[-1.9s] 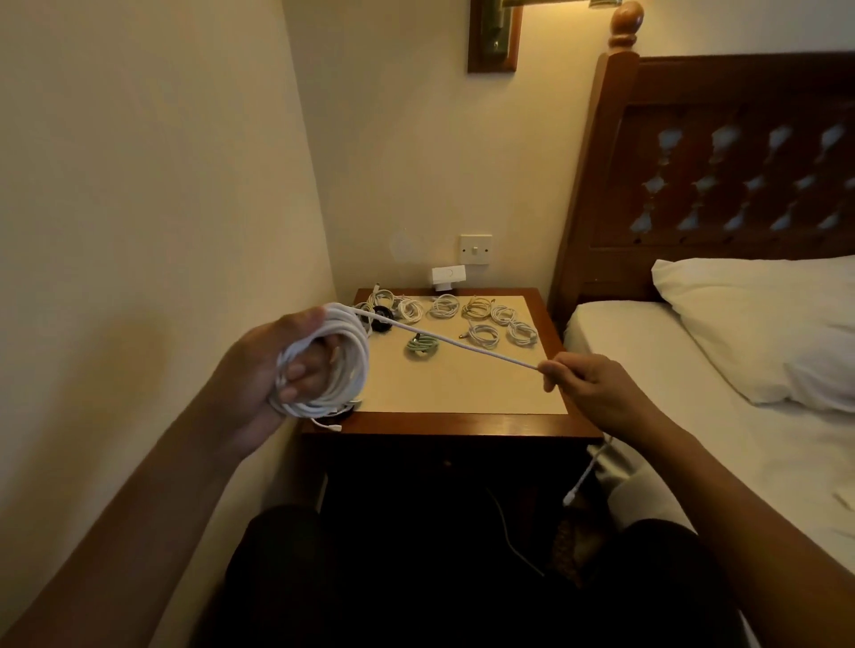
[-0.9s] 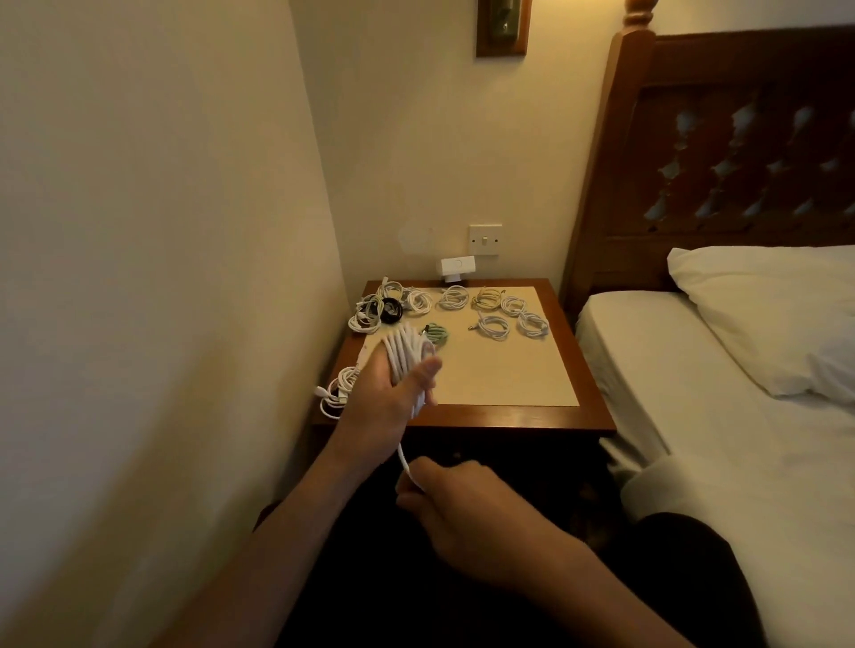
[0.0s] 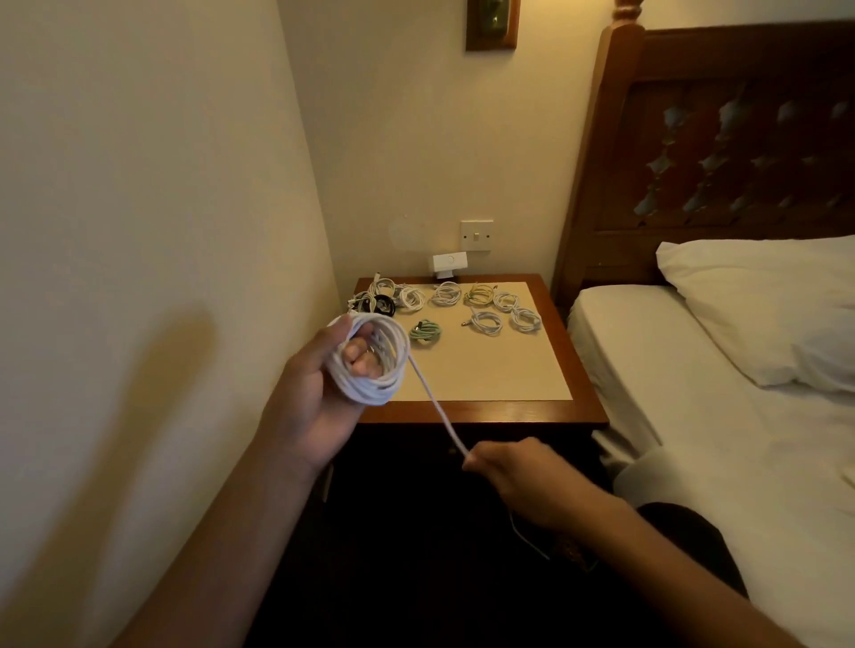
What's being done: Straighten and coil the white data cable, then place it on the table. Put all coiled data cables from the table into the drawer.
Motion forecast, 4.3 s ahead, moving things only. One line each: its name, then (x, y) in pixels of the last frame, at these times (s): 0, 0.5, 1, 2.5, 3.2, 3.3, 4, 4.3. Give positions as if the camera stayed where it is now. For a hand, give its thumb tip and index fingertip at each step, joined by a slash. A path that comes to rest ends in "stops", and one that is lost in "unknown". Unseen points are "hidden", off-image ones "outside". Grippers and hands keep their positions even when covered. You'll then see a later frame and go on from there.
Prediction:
long thick white data cable: (367, 358) (436, 450) (444, 473) (447, 463) (458, 380) stops
left hand: (353, 317)/(367, 332) (443, 407)/(454, 447) (463, 461)/(454, 446) (433, 445)/(442, 432) (446, 376)/(443, 371) (446, 366)/(444, 362) (422, 371)/(420, 363) (386, 439)/(388, 437)
right hand: (470, 463)/(469, 475) (468, 389)/(461, 390) (476, 415)/(467, 428) (483, 436)/(451, 438) (465, 376)/(467, 380) (462, 370)/(467, 378) (489, 357)/(490, 355) (461, 443)/(464, 439)

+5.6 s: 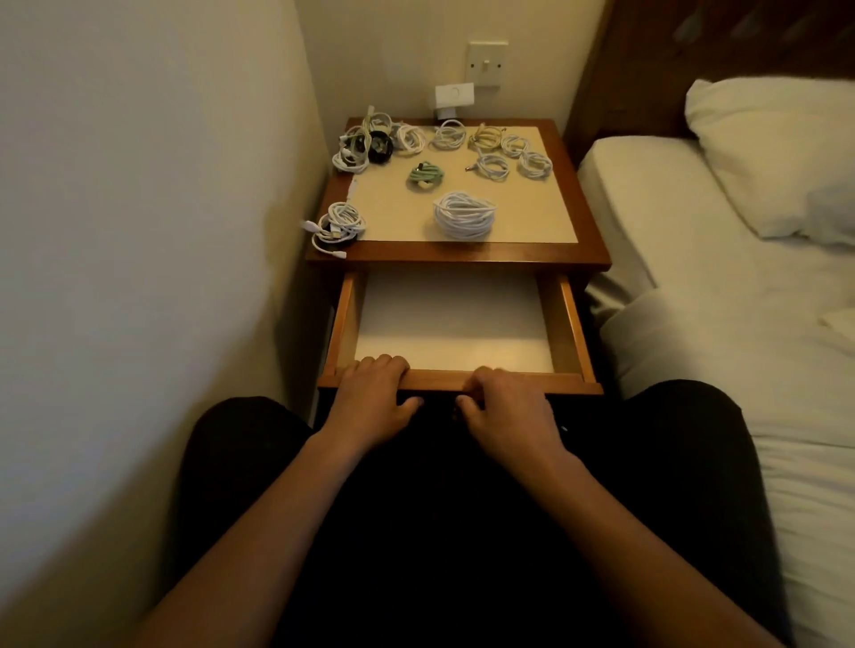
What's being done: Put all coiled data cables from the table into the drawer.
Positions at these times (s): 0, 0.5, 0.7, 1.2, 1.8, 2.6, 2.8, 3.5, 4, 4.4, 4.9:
long thick white data cable: (464, 216) (464, 216) (464, 216) (464, 216) (460, 231) (399, 302) (395, 295) (403, 299) stops
wooden nightstand drawer: (457, 331) (456, 356) (457, 359) (459, 371) stops
white USB cable with loose ends: (339, 222) (339, 222) (339, 222) (339, 222) (344, 222) (342, 235) (356, 233) (410, 354) (403, 352) (385, 339) (380, 332)
small thin black cable: (337, 238) (337, 238) (337, 238) (337, 238) (337, 238) (347, 252) (364, 248) (424, 351) (427, 354) (424, 340) (420, 337)
left hand: (425, 394)/(412, 375) (421, 431)/(405, 409) (422, 436)/(408, 413) (375, 262)/(373, 260) (354, 217)/(331, 225) (339, 225)/(338, 227) (350, 225)/(352, 221) (399, 346)/(395, 348) (398, 341)/(390, 319) (393, 344)/(395, 331) (404, 299)/(403, 285)
right hand: (456, 396)/(460, 388) (473, 433)/(476, 413) (471, 442)/(475, 417) (481, 217)/(486, 210) (470, 227)/(478, 231) (409, 292)/(417, 298) (402, 271)/(413, 284) (435, 357)/(423, 350) (425, 366)/(423, 335) (432, 350)/(432, 339) (424, 320)/(424, 299)

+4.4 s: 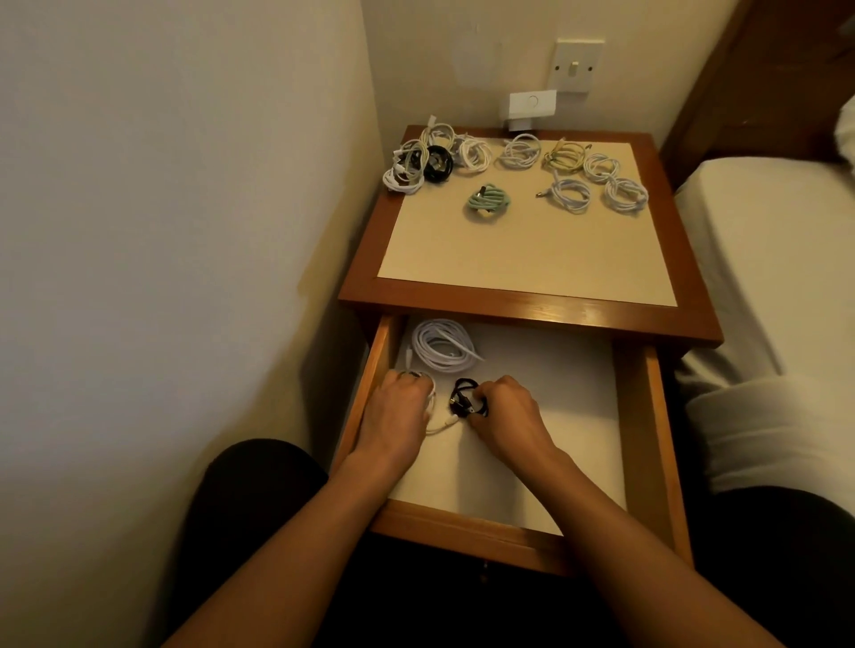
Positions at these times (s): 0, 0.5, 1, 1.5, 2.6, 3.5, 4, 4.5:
green coiled cable: (488, 200) (488, 200) (488, 200) (484, 199) (443, 452) (449, 442) stops
off-white coiled cable: (410, 162) (410, 162) (410, 162) (419, 151) (407, 432) stops
pale grey coiled cable: (570, 195) (570, 195) (570, 195) (570, 195) (570, 195) (574, 195) (521, 278) (403, 471)
pale grey coiled cable: (625, 195) (625, 195) (625, 195) (625, 195) (625, 195) (621, 195) (578, 283) (436, 468)
left hand: (429, 404)/(432, 389) (446, 361)/(447, 342) (411, 210)/(407, 187) (427, 163)/(422, 170) (400, 447)/(403, 443) (565, 200)/(572, 194) (524, 296)/(520, 293) (386, 463)/(392, 464)
right hand: (474, 414)/(475, 399) (468, 386)/(470, 359) (500, 212)/(507, 179) (482, 207)/(489, 200) (466, 474)/(448, 444) (631, 206)/(628, 205) (591, 302)/(581, 292) (459, 498)/(448, 482)

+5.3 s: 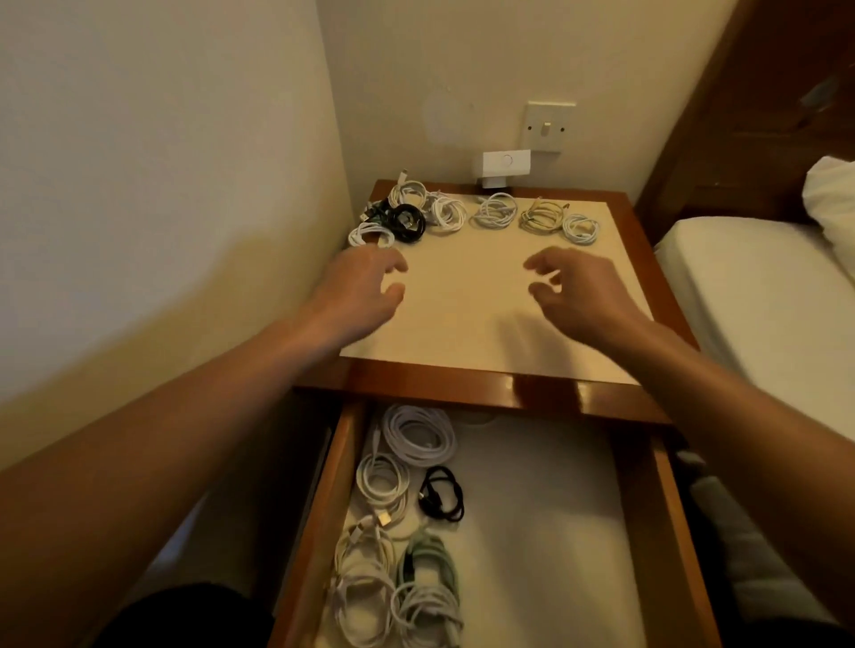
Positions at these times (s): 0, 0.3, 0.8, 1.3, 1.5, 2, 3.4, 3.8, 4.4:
small white coiled cable: (371, 236) (383, 239) (386, 276) (398, 534) (372, 553) (373, 592) hidden hidden (359, 563)
yellowish coiled cable: (544, 216) (538, 218) (542, 244) (465, 427) (429, 513) (430, 536) stops
small white coiled cable: (580, 228) (561, 221) (563, 247) (522, 339) (501, 385) (433, 538) (431, 502) stops
black coiled cable: (406, 222) (406, 222) (406, 222) (406, 222) (406, 222) (406, 222) (407, 221) (412, 221) (419, 347)
white coiled cable: (496, 211) (496, 211) (496, 211) (496, 211) (496, 211) (496, 211) (491, 209) (500, 210) (486, 394)
left hand: (403, 281)/(405, 262) (385, 249)/(381, 231) (389, 280)/(391, 268) (397, 569)/(396, 566) (374, 597)/(379, 591) (371, 575)/(389, 543) (420, 235)/(412, 226) (417, 234)/(411, 235) (413, 373)/(412, 366)
right hand: (532, 285)/(525, 262) (548, 237)/(549, 209) (555, 255)/(557, 251) (483, 459)/(482, 455) (464, 562)/(441, 526) (481, 544)/(460, 527) (493, 223)/(497, 215) (497, 221)/(503, 219) (486, 422)/(487, 420)

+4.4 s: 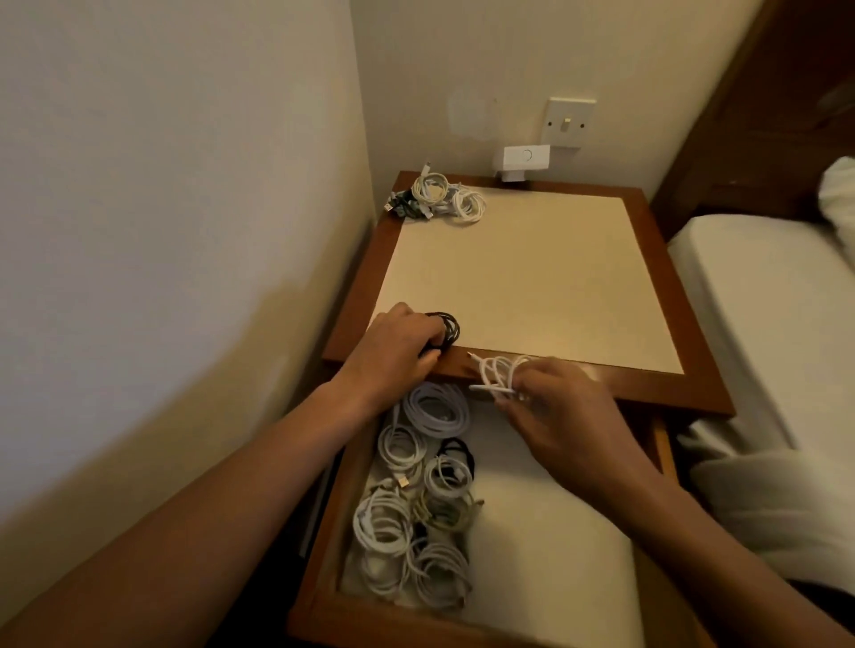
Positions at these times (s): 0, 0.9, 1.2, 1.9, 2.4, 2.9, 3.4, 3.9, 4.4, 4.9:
black coiled cable: (440, 331) (397, 530) (393, 531) (385, 533) stops
white coiled cable: (502, 377) (440, 544) (432, 560) (443, 553) stops
cream coiled USB cable: (430, 187) (430, 187) (430, 187) (430, 187) (435, 186) (424, 191) (421, 439) (397, 463) (397, 474) (397, 474)
bright white coiled cable: (466, 206) (466, 206) (466, 206) (466, 206) (465, 208) (462, 217) (464, 427) (439, 495) stops
left hand: (433, 356)/(433, 349) (405, 550)/(401, 519) (396, 571)/(408, 557) (420, 235)/(415, 226) (435, 202)/(430, 193) (420, 200)/(422, 193) (421, 474)/(422, 465) (403, 512)/(415, 484) (406, 288)/(411, 271) (424, 217)/(422, 193)
right hand: (502, 400)/(503, 399) (439, 557)/(429, 505) (448, 571)/(421, 534) (492, 241)/(484, 224) (470, 221)/(468, 220) (462, 227)/(466, 224) (458, 453)/(458, 449) (445, 524)/(443, 532) (481, 287)/(470, 274) (443, 211)/(443, 199)

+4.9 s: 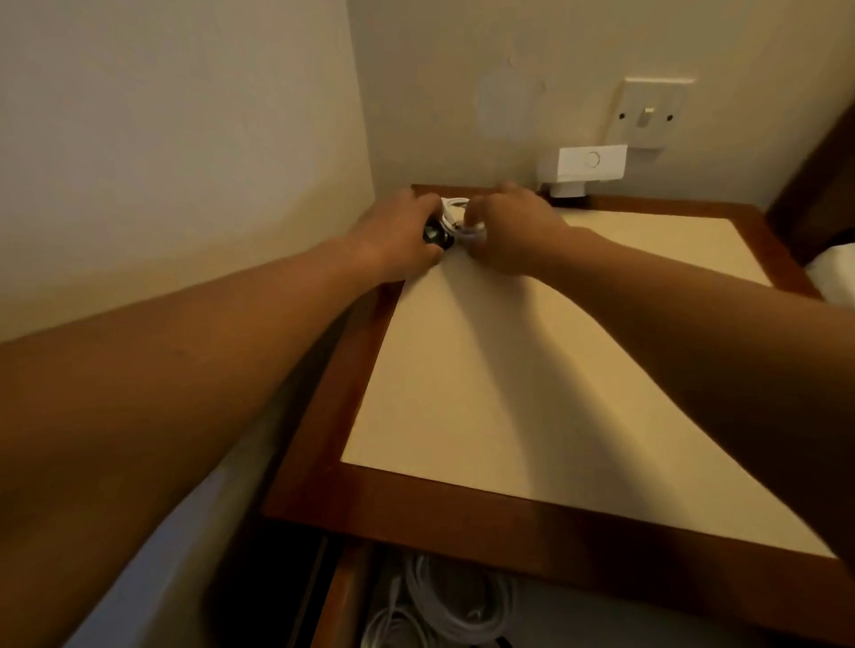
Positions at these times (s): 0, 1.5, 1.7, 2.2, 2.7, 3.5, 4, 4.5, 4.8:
black and green cable bundle: (437, 233) (423, 451) (424, 636) outside outside outside (399, 637) outside outside
white coiled cable: (462, 220) (527, 437) outside outside outside outside outside outside outside
left hand: (441, 250)/(439, 216) (401, 536)/(407, 463) outside outside outside outside/(381, 644) outside outside outside
right hand: (468, 242)/(469, 224) (557, 518)/(531, 463) outside outside outside outside outside/(514, 631) outside outside

